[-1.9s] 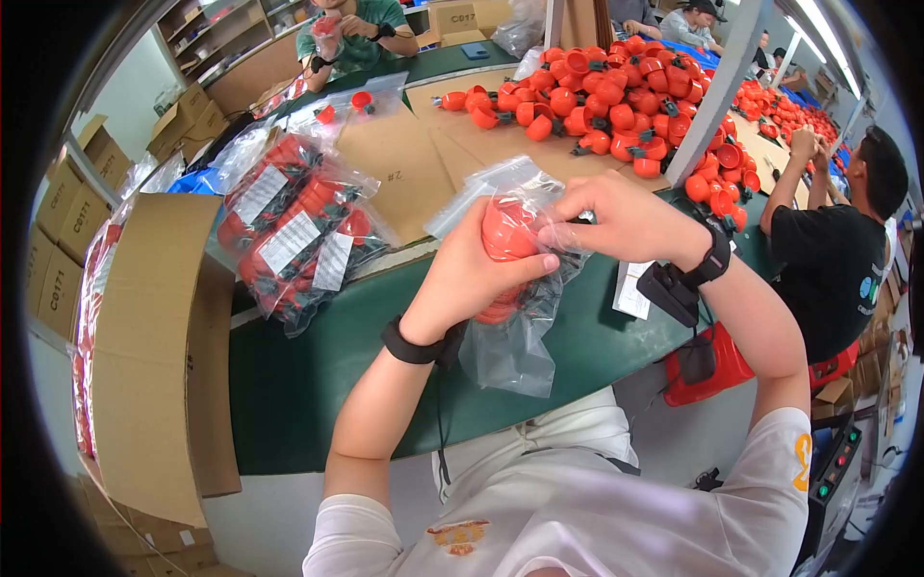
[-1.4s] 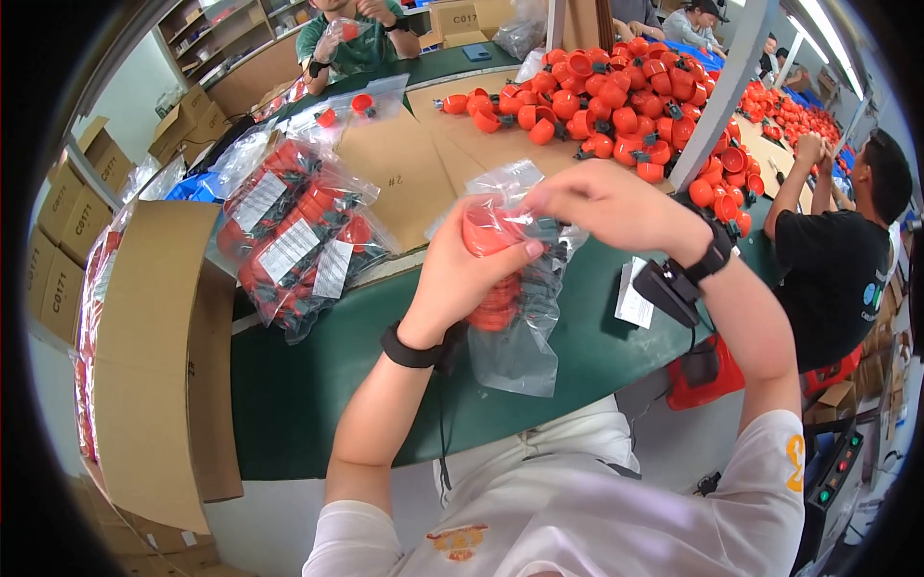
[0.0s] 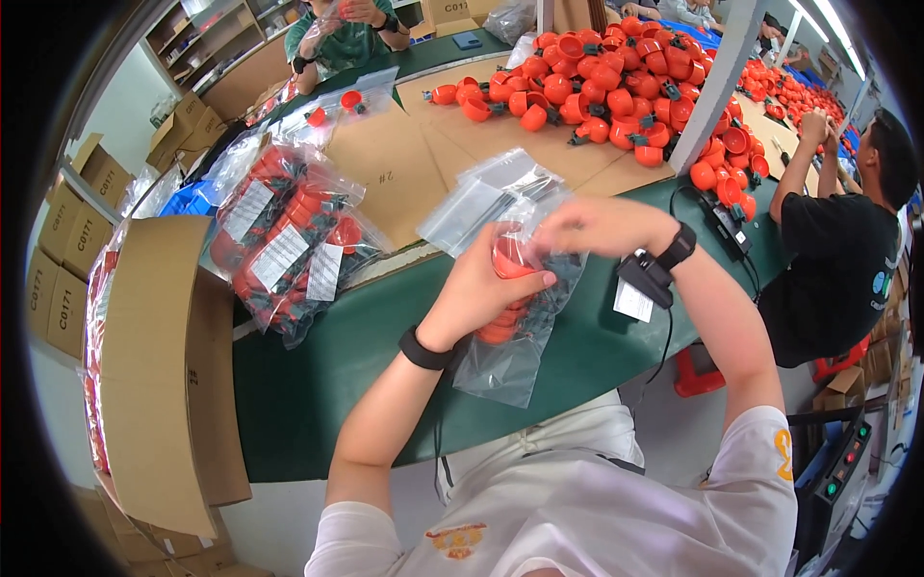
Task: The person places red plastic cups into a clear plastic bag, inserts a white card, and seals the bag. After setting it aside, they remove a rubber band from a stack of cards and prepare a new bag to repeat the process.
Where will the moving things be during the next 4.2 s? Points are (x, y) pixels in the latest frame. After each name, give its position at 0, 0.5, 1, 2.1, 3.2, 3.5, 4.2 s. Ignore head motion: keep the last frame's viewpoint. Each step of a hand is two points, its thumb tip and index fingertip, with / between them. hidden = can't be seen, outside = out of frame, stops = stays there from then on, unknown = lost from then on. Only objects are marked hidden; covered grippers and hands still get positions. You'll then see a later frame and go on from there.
clear plastic bag of stacked red cups: (513, 303) (506, 280) (508, 274) (514, 282) (525, 283) (522, 277) (501, 271)
red plastic cup with black valve: (514, 255) (496, 243) (493, 232) hidden hidden hidden hidden
red plastic cup with black valve: (648, 154) (642, 157) (612, 136) (507, 226) (524, 242) (510, 244) (490, 238)
left hand: (549, 280)/(514, 233) (536, 264)/(496, 210) (531, 248)/(487, 202) (548, 258)/(508, 203) (524, 311)/(518, 227) (536, 279)/(504, 203) (509, 272)/(497, 218)
right hand: (543, 227)/(552, 247) (639, 154)/(641, 132) (624, 127)/(624, 117) (582, 209)/(561, 204) (558, 225)/(556, 218) (553, 230)/(537, 219) (569, 151)/(555, 129)

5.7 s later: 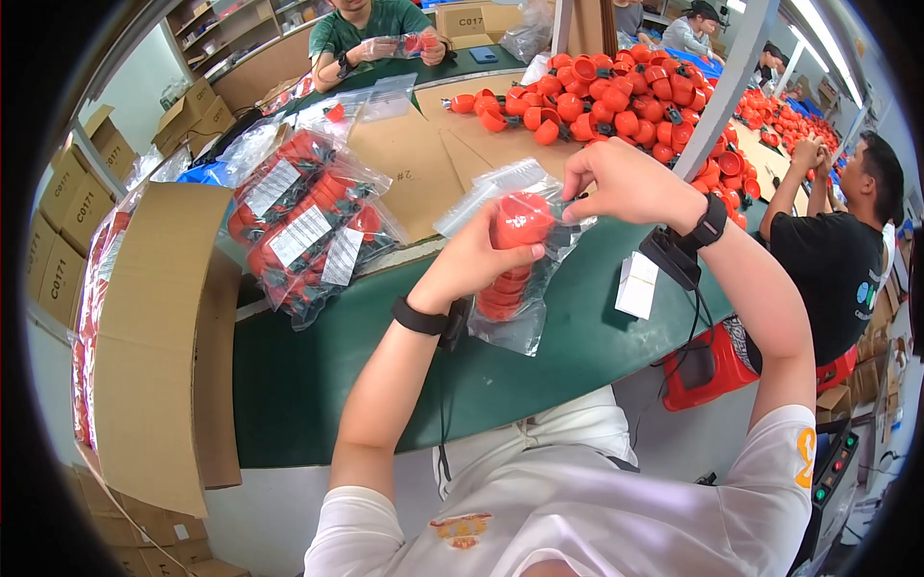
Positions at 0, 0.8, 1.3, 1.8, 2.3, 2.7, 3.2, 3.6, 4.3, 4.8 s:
clear plastic bag of stacked red cups: (515, 267) (537, 268) (526, 244) (527, 242) (530, 246) (506, 245) (503, 244) (503, 245) (503, 249) (512, 253)
red plastic cup with black valve: (525, 218) (521, 208) (499, 200) (506, 208) (514, 212) (488, 204) (486, 205) (492, 202) (499, 209) hidden
red plastic cup with black valve: (655, 173) (655, 173) (655, 173) (655, 173) (655, 173) (639, 182) (625, 190) (591, 215) (615, 145) (532, 203)
left hand: (542, 254)/(525, 207) (542, 250)/(522, 198) (531, 217)/(503, 188) (539, 229)/(507, 188) (541, 234)/(513, 193) (517, 218)/(490, 188) (516, 219)/(488, 190) (519, 217)/(494, 188) (529, 228)/(495, 190) (551, 241)/(511, 192)
right hand: (572, 216)/(579, 200) (563, 199)/(556, 189) (556, 203)/(558, 147) (541, 230)/(542, 194) (551, 248)/(549, 203) (608, 155)/(606, 150) (625, 196)/(626, 177) (617, 200)/(610, 174) (644, 173)/(643, 140) (579, 197)/(572, 176)

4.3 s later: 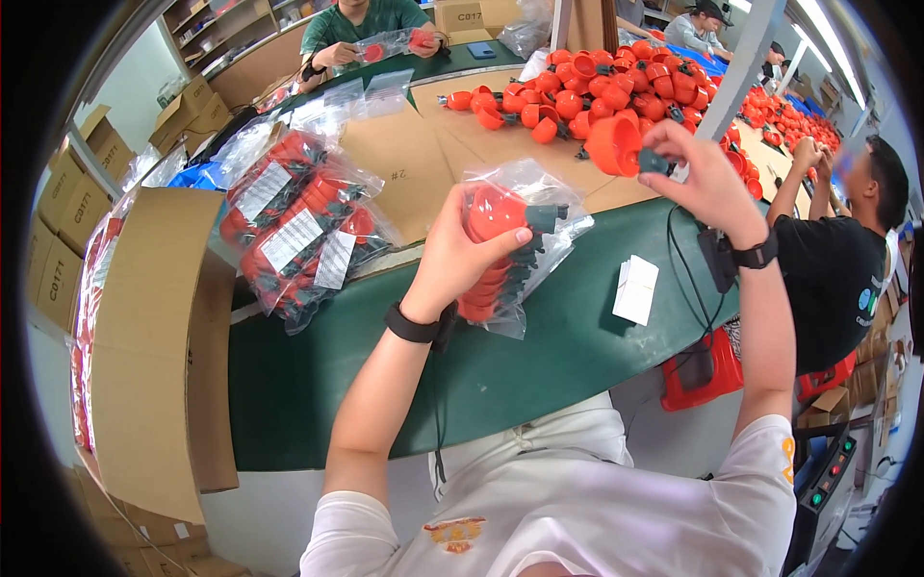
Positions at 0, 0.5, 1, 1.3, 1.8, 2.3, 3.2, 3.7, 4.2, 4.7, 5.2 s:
clear plastic bag of stacked red cups: (500, 254) (509, 258) (511, 253) (513, 253) (507, 251) (509, 249) (517, 219) (527, 212) (528, 193) (551, 164) (541, 170)
red plastic cup with black valve: (616, 147) (529, 207) (515, 190) (515, 193) (509, 194) (504, 194) (511, 146) (517, 143) (516, 112) (535, 88) (528, 114)
left hand: (526, 233)/(492, 192) (549, 246)/(508, 194) (539, 224)/(499, 179) (540, 226)/(502, 180) (538, 226)/(501, 182) (531, 219)/(502, 180) (545, 246)/(494, 160) (544, 257)/(518, 178) (529, 244)/(497, 174) (550, 304)/(549, 220) (544, 286)/(532, 203)
right hand: (647, 176)/(646, 142) (578, 202)/(571, 179) (562, 197)/(572, 176) (554, 193)/(570, 192) (544, 224)/(542, 212) (528, 215)/(525, 212) (534, 140)/(551, 128) (537, 128)/(563, 108) (525, 77)/(564, 59) (541, 35)/(597, 18) (531, 75)/(581, 38)

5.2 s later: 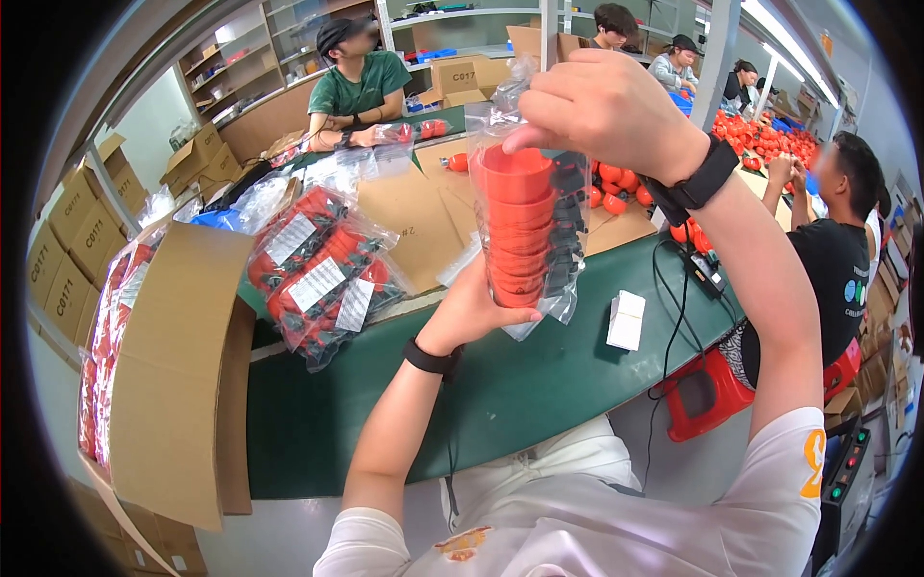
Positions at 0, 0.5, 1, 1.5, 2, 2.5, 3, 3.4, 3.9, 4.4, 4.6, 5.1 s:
clear plastic bag of stacked red cups: (530, 219) (528, 216) (504, 279) (481, 265) (471, 275) (469, 274) (468, 270) (464, 272) (469, 271) stops
red plastic cup with black valve: (518, 173) (518, 170) (481, 251) (466, 246) (461, 253) (459, 254) (456, 249) (452, 251) (460, 252) stops
left hand: (540, 319)/(525, 249) (528, 321)/(508, 236) (501, 305)/(477, 222) (493, 279)/(480, 233) (485, 288)/(473, 242) (482, 289)/(471, 244) (480, 281)/(467, 236) (476, 283)/(463, 241) (482, 285)/(470, 241) stops
right hand: (517, 146)/(551, 114) (534, 138)/(576, 114) (499, 218)/(511, 208) (618, 222)/(625, 223) (637, 306)/(640, 296) (634, 312)/(638, 304) (634, 308)/(637, 301) (631, 327)/(637, 307) (630, 351)/(633, 334) (636, 341)/(635, 334) (637, 338)/(639, 333) (643, 327)/(638, 319)

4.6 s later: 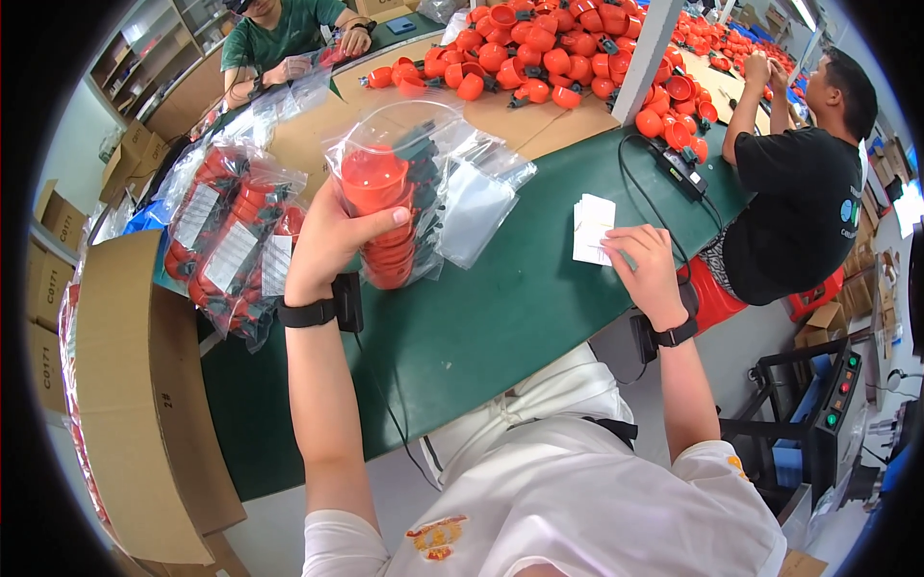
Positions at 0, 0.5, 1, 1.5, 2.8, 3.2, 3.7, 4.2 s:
white printed card: (593, 231) (594, 233) (593, 249) (596, 255) (582, 170) (485, 39) (413, 125) (401, 145)
left hand: (405, 212)/(387, 165) (407, 212)/(389, 165) (404, 212)/(388, 168) (407, 210)/(390, 159) (411, 211)/(395, 159) (416, 212)/(403, 163) (424, 213)/(409, 156) (423, 209)/(408, 154)
right hand: (610, 251)/(611, 246) (615, 237)/(608, 228) (615, 227)/(613, 221) (620, 224)/(618, 217) (590, 176)/(588, 136) (489, 33)/(482, 24) (402, 120)/(411, 106) (407, 173)/(427, 137)

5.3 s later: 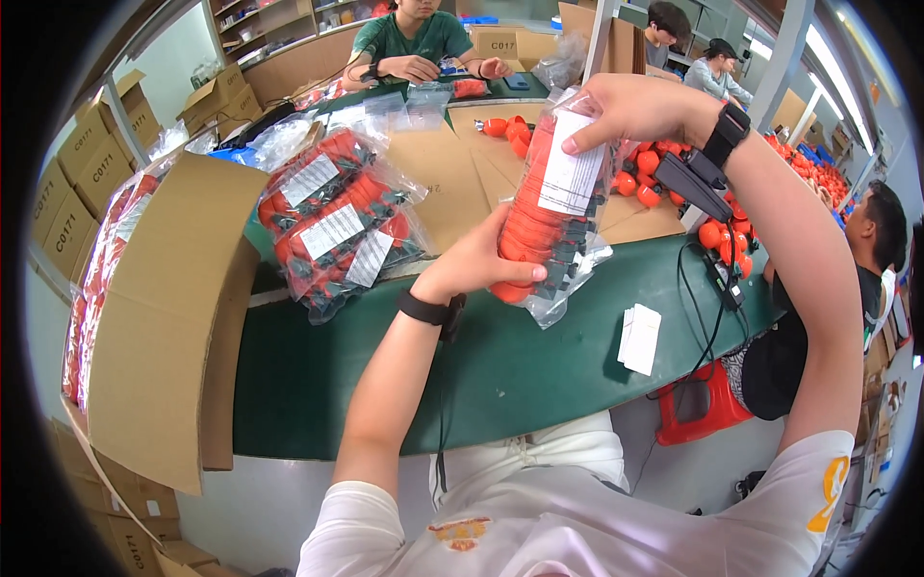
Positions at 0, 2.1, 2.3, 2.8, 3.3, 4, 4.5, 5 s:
clear plastic bag of stacked red cups: (549, 209) (541, 198) (543, 196) (545, 190) (545, 228) (533, 208) (525, 201) (527, 223)
red plastic cup with black valve: (550, 137) (544, 137) (550, 138) (549, 129) (543, 166) (525, 144) (510, 171) (517, 211)
white printed card: (572, 163) (543, 211) (543, 210) (546, 202) (553, 232) (525, 225) (524, 241) hidden
left hand: (543, 274)/(534, 209) (540, 266)/(526, 202) (539, 265)/(527, 202) (540, 259)/(523, 200) (549, 266)/(524, 191) (527, 210)/(519, 181) (541, 244)/(515, 185) (544, 249)/(504, 186)
right hand: (568, 157)/(572, 147) (554, 193)/(581, 193) (562, 206)/(575, 196) (567, 167)/(579, 165) (561, 171)/(564, 168) (583, 167)/(606, 131) (560, 195)/(566, 149) (585, 171)/(572, 158)

